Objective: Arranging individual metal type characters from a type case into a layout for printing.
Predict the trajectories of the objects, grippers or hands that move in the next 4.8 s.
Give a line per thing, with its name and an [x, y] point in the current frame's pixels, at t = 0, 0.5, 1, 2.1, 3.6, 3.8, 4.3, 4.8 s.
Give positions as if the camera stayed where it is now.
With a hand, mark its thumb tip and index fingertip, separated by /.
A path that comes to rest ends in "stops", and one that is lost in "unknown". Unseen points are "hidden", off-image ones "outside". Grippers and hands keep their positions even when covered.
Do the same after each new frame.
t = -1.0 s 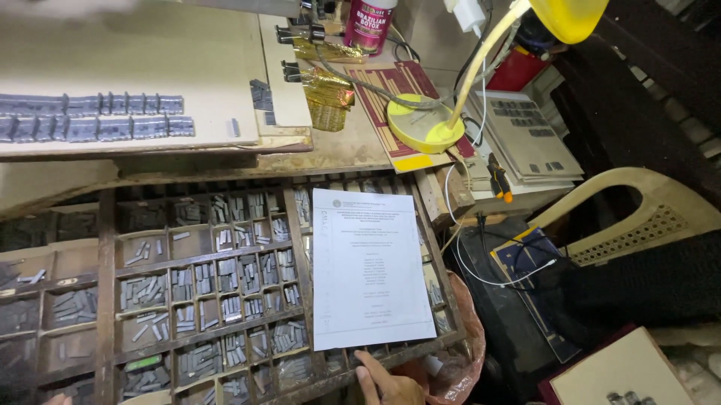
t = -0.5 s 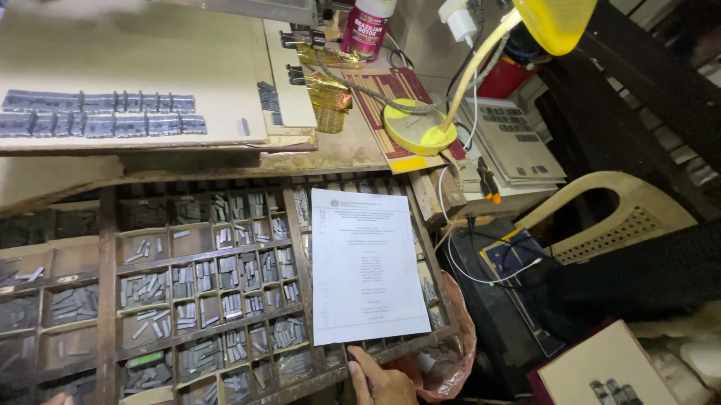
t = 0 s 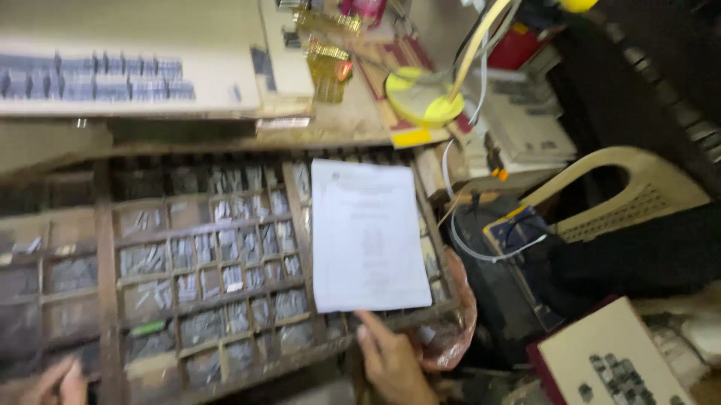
left hand: [70, 367]/[74, 359] [63, 375]/[63, 371] outside outside outside outside stops
right hand: [362, 329]/[356, 307] [383, 298]/[398, 320] [334, 365]/[341, 376] outside outside outside outside outside

